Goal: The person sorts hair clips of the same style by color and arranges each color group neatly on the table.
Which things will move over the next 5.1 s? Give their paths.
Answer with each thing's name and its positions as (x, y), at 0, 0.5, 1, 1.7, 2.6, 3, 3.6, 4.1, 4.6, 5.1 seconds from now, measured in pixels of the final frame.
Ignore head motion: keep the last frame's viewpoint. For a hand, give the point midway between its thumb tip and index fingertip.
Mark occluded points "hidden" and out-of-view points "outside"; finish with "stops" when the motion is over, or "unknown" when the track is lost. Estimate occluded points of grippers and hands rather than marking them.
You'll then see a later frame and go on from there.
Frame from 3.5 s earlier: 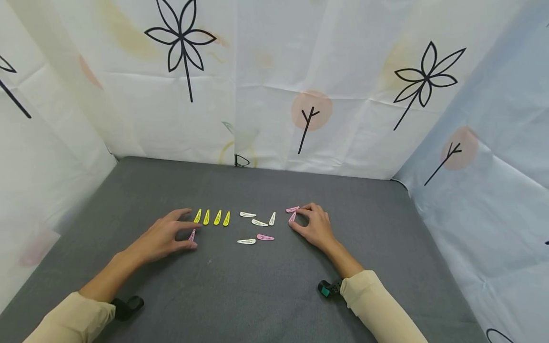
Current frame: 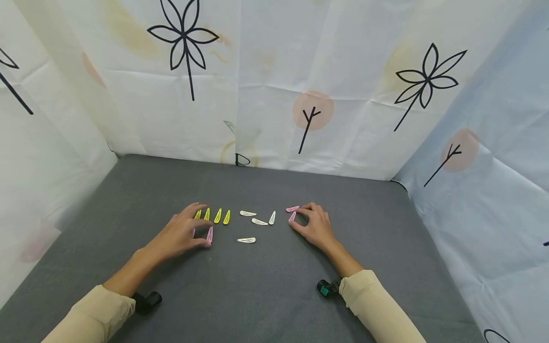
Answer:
pink hair clip: (293, 217) (292, 217) (291, 217) (242, 227) (214, 234) stops
pink hair clip: (292, 209) (292, 209) (292, 209) (292, 209) (292, 209) (292, 209) (292, 209) (292, 209) (292, 209) (274, 209)
right hand: (291, 217) (291, 217) (289, 217) (239, 228) (210, 235) (211, 234) (268, 209) (291, 210) (290, 210) (272, 210)

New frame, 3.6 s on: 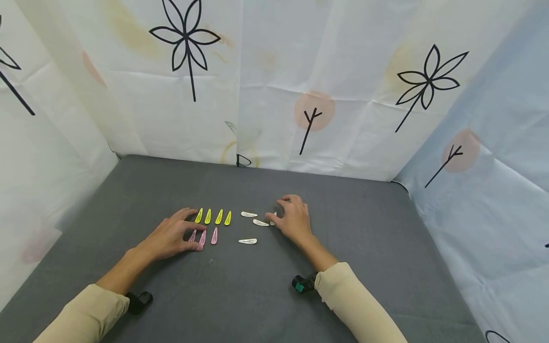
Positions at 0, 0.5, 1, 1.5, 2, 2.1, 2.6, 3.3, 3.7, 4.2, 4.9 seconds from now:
pink hair clip: (293, 210) (293, 210) (294, 210) (275, 210) (239, 228) (234, 231) (225, 238) stops
right hand: (269, 210) (292, 211) (291, 211) (274, 210) (236, 228) (231, 232) (221, 239) (232, 233) (258, 222) (272, 218) (271, 219)

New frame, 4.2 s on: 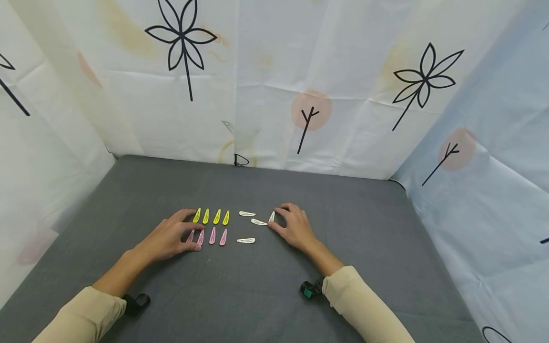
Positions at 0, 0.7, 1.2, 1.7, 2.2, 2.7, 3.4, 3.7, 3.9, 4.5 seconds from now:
left hand: (199, 240) (204, 238) (231, 247) (236, 246) (239, 248) (241, 241) (244, 234) (247, 238) (248, 240) (243, 241)

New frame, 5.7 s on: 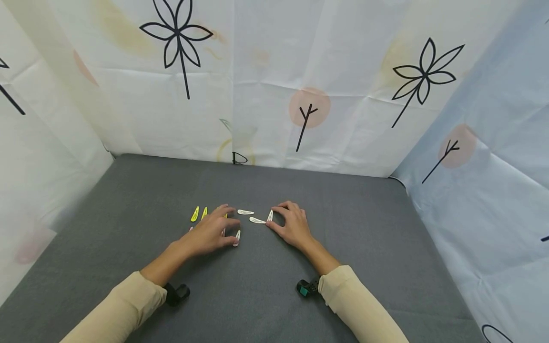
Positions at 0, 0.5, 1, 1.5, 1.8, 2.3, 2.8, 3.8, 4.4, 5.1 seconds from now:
white hair clip: (245, 212) (245, 212) (246, 213) (245, 213) (245, 212) (245, 214) (244, 225) (246, 239) stops
left hand: (236, 234) (237, 217) (238, 217) (240, 221) (242, 217) (245, 215) (244, 227) (245, 241) (246, 242) (251, 226)

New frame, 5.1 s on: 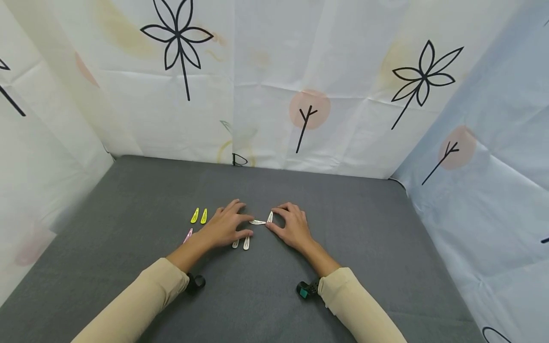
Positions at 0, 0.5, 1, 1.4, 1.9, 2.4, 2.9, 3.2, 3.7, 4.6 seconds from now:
white hair clip: (257, 222) (254, 224) (253, 223) (252, 223) (253, 224) (254, 240) (254, 242) (255, 242) (255, 242) hidden
white hair clip: (270, 218) (270, 218) (270, 218) (270, 218) (270, 218) (270, 218) (270, 218) (270, 218) (268, 229) hidden
left hand: (251, 228) (249, 234) (250, 225) (251, 224) (252, 226) (253, 241) stops
right hand: (267, 218) (267, 218) (267, 218) (267, 218) (267, 218) (267, 218) (268, 218) (268, 218) (265, 230) unknown

